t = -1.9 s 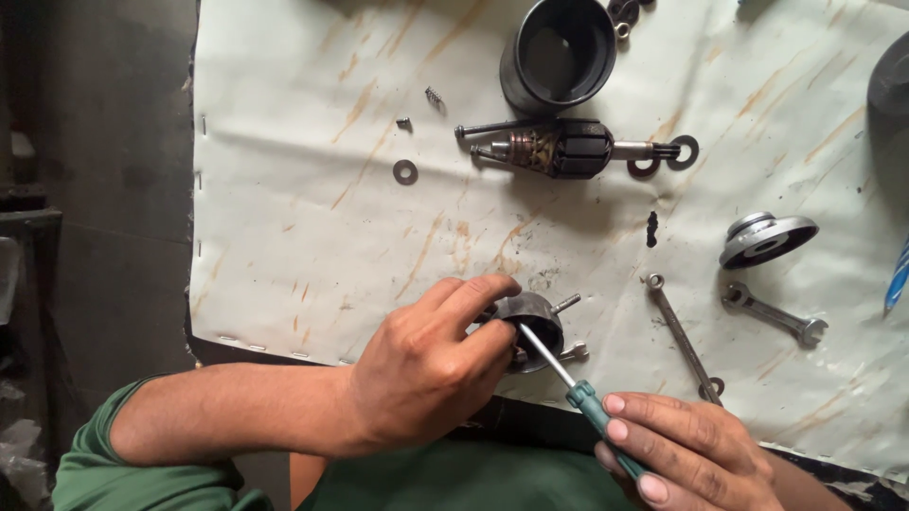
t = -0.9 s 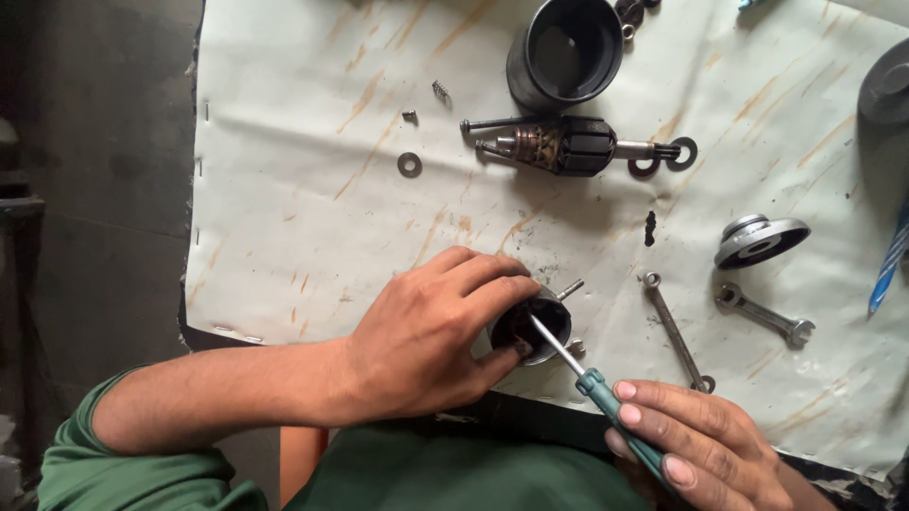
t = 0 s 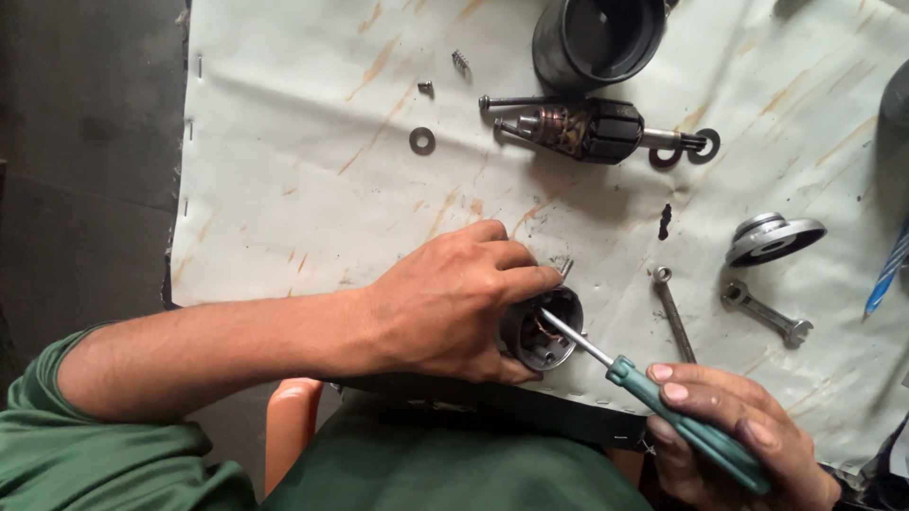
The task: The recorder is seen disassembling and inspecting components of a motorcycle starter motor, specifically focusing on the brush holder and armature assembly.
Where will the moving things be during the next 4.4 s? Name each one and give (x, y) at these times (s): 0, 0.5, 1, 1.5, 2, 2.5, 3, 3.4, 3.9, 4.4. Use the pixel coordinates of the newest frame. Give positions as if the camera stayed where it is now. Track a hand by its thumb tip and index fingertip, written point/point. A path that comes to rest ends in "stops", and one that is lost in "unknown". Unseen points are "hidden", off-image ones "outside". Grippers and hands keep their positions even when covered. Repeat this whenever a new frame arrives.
green-handled screwdriver: (639, 385) (656, 357) (660, 350) (666, 347) (669, 343) (672, 338) (639, 356) (645, 328) (633, 331) (651, 337)
left hand: (521, 377)/(553, 279) (522, 390)/(545, 299) (518, 389)/(549, 293) stops
right hand: (658, 424)/(743, 398) (677, 373)/(767, 330) (676, 367)/(757, 312) (678, 369)/(749, 309) (678, 364)/(750, 318) (704, 372)/(712, 319) (683, 401)/(669, 341) (684, 384)/(661, 323) (673, 389)/(653, 334) (686, 401)/(669, 337)

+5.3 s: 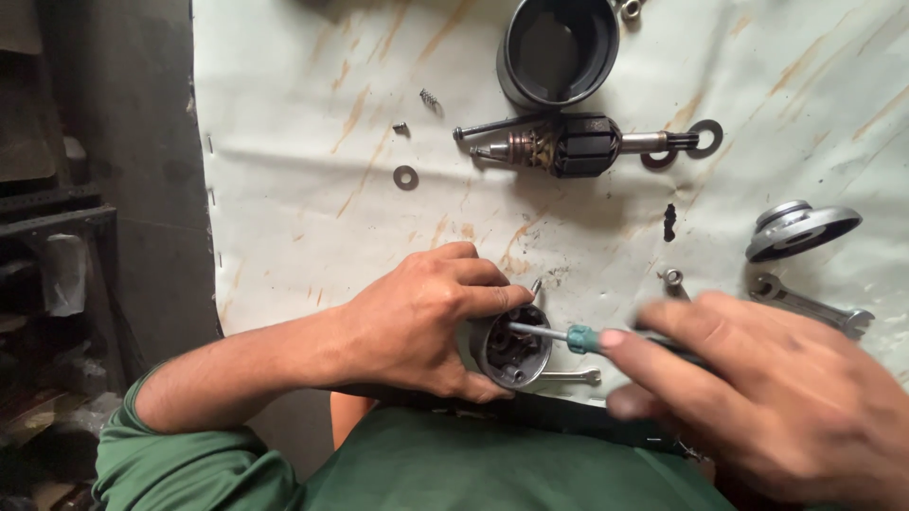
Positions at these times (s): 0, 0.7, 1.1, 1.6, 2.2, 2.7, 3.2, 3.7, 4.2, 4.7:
green-handled screwdriver: (594, 341) (605, 349) (597, 338) (603, 351) (593, 349) (589, 344) (588, 339) (590, 334) (590, 331) (576, 330)
left hand: (493, 394)/(527, 301) (493, 391)/(530, 299) (493, 389)/(529, 299) (494, 391)/(529, 298) (499, 392)/(530, 301) (492, 383)/(525, 290) (496, 378)/(525, 281) (497, 381)/(524, 284) stops
right hand: (636, 404)/(611, 345) (666, 415)/(608, 364) (657, 407)/(599, 348) (668, 419)/(605, 361) (655, 419)/(596, 359) (666, 422)/(602, 356) (651, 407)/(591, 348) (647, 379)/(593, 337) (651, 395)/(603, 328) (620, 387)/(591, 329)

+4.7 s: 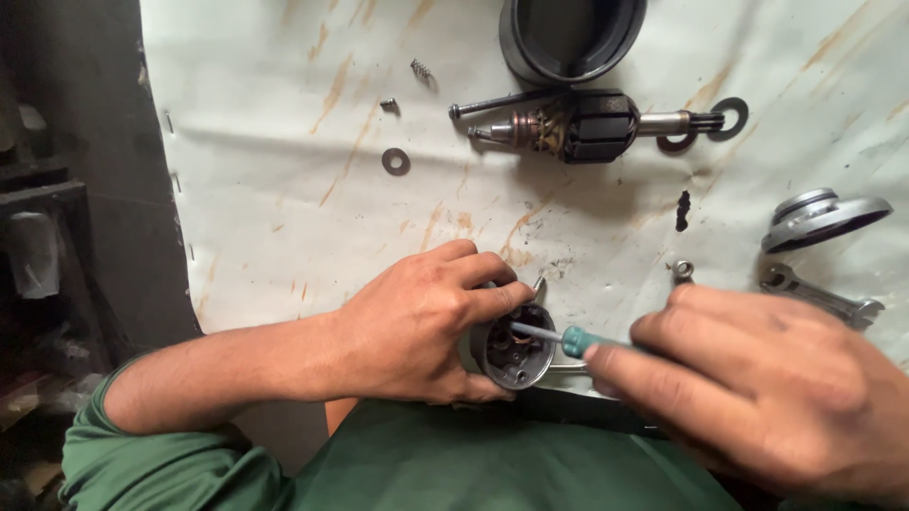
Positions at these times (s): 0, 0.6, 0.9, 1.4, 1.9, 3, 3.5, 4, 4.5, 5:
green-handled screwdriver: (591, 343) (604, 354) (595, 345) (605, 353) (591, 345) (592, 338) (601, 338) (591, 327) (618, 330) (665, 262)
left hand: (492, 396)/(528, 293) (495, 397)/(528, 296) (497, 396)/(529, 292) (496, 396)/(530, 295) (493, 394)/(528, 294) (492, 393)/(527, 290) (494, 391)/(529, 290) (494, 391)/(529, 291) (494, 393)/(527, 293) (497, 415)/(526, 288)
right hand: (637, 405)/(608, 344) (651, 422)/(602, 355) (645, 405)/(609, 337) (639, 422)/(590, 354) (637, 414)/(600, 341) (638, 408)/(589, 330) (649, 408)/(604, 327) (626, 392)/(610, 318) (688, 373)/(642, 333) (691, 269)/(684, 227)

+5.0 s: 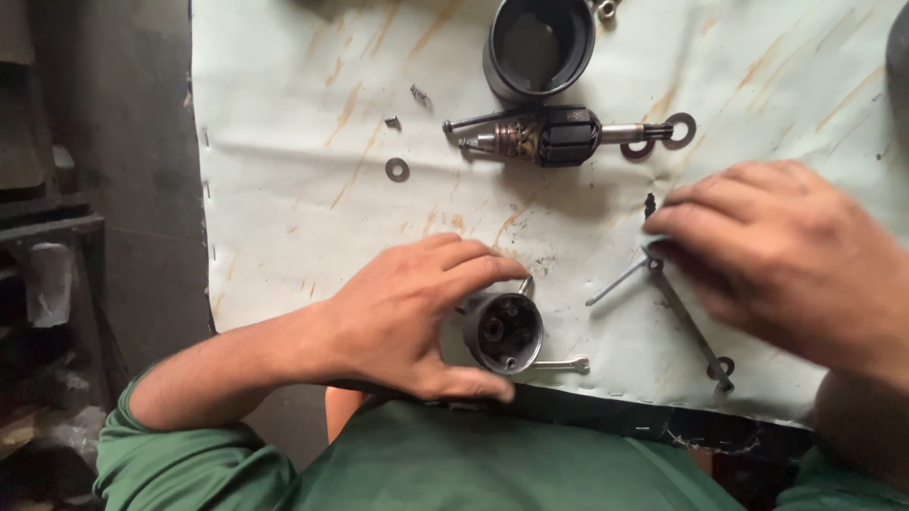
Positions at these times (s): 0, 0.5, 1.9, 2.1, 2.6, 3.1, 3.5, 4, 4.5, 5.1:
green-handled screwdriver: (649, 257) (625, 199) (625, 199) (625, 199) (625, 199) (625, 199) (625, 199) (625, 199) (625, 199) (625, 209)
round brush holder housing: (504, 332) (498, 337) (514, 343) (530, 341) (530, 341) (530, 341) (530, 341) (519, 336) (509, 331) (521, 317)
left hand: (496, 395)/(519, 277) (471, 324)/(475, 297) (459, 361)/(456, 348) (539, 360)/(528, 342) (568, 352)/(581, 330) (558, 358)/(551, 344) (554, 343)/(551, 326) (533, 360)/(559, 333) (503, 353)/(519, 334) (490, 345)/(522, 318)
right hand: (672, 260)/(661, 221) (542, 337)/(515, 308) (666, 308)/(652, 289) (647, 336)/(638, 314) (605, 347)/(606, 333) (605, 377)/(601, 356) (583, 370)/(581, 350) (584, 354)/(589, 340) (618, 300)/(628, 273) (689, 198)/(676, 170)

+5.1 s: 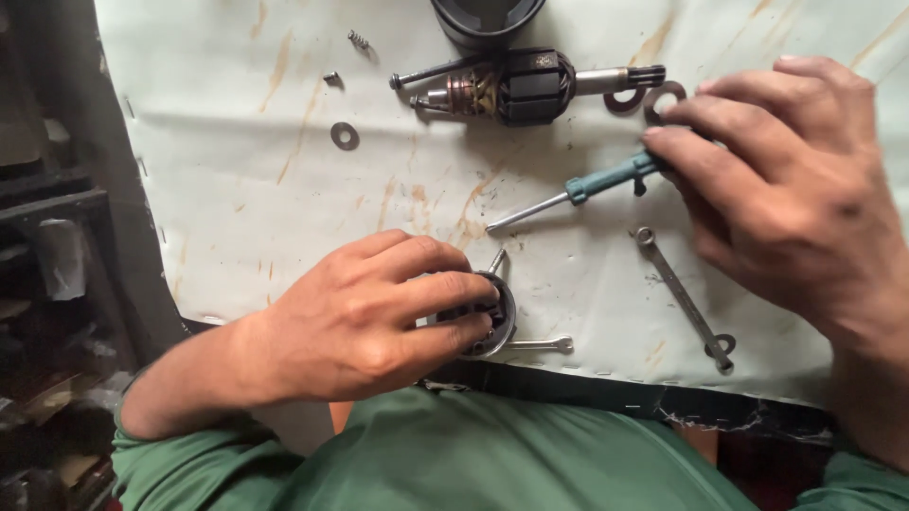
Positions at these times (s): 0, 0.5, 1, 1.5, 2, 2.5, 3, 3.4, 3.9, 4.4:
green-handled screwdriver: (604, 182) (636, 350) (602, 341) (671, 351) (653, 356) (615, 353) (595, 341) (587, 352) stops
round brush holder housing: (479, 314) (483, 314) (482, 319) (472, 320) (468, 321) (470, 324) (471, 324) (469, 324) (461, 323) (473, 321)
left hand: (446, 346)/(479, 316) (447, 336)/(470, 311) (447, 334)/(470, 311) (450, 346)/(468, 329) (452, 342)/(464, 329) (453, 346)/(458, 335) (452, 349)/(449, 339) (452, 350)/(452, 336) (439, 376)/(476, 312) (454, 377)/(455, 339)
right hand: (677, 165)/(660, 134) (693, 370)/(684, 330) (640, 355)/(628, 312) (724, 380)/(723, 333) (711, 383)/(699, 338) (679, 377)/(657, 329) (647, 355)/(635, 309) (638, 368)/(626, 321) (626, 366)/(617, 319) (639, 370)/(627, 322)

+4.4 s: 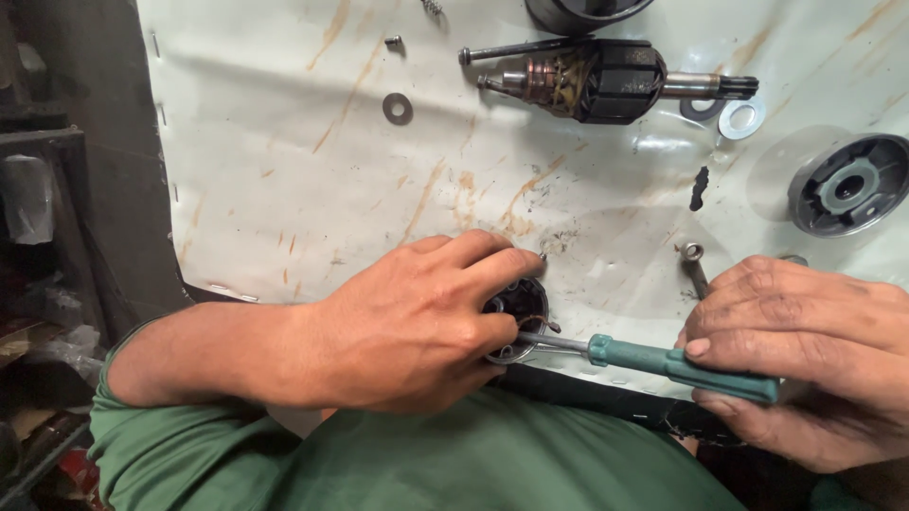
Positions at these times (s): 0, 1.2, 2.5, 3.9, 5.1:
green-handled screwdriver: (643, 359) (655, 347) (721, 331) (755, 286) (764, 269)
round brush holder housing: (513, 317) (513, 318) (507, 333) (510, 328) (493, 324)
carbon brush with braided copper lead: (537, 322) hidden (536, 328) (648, 254) (643, 278)
left hand: (486, 373)/(492, 333) (486, 373)/(490, 333) (519, 318)/(519, 293) (484, 339)/(489, 322) (561, 324)/(598, 310)
right hand: (698, 389)/(698, 339) (721, 373)/(718, 324) (677, 338)/(678, 312) (674, 268)/(688, 255) (685, 283)/(681, 248)

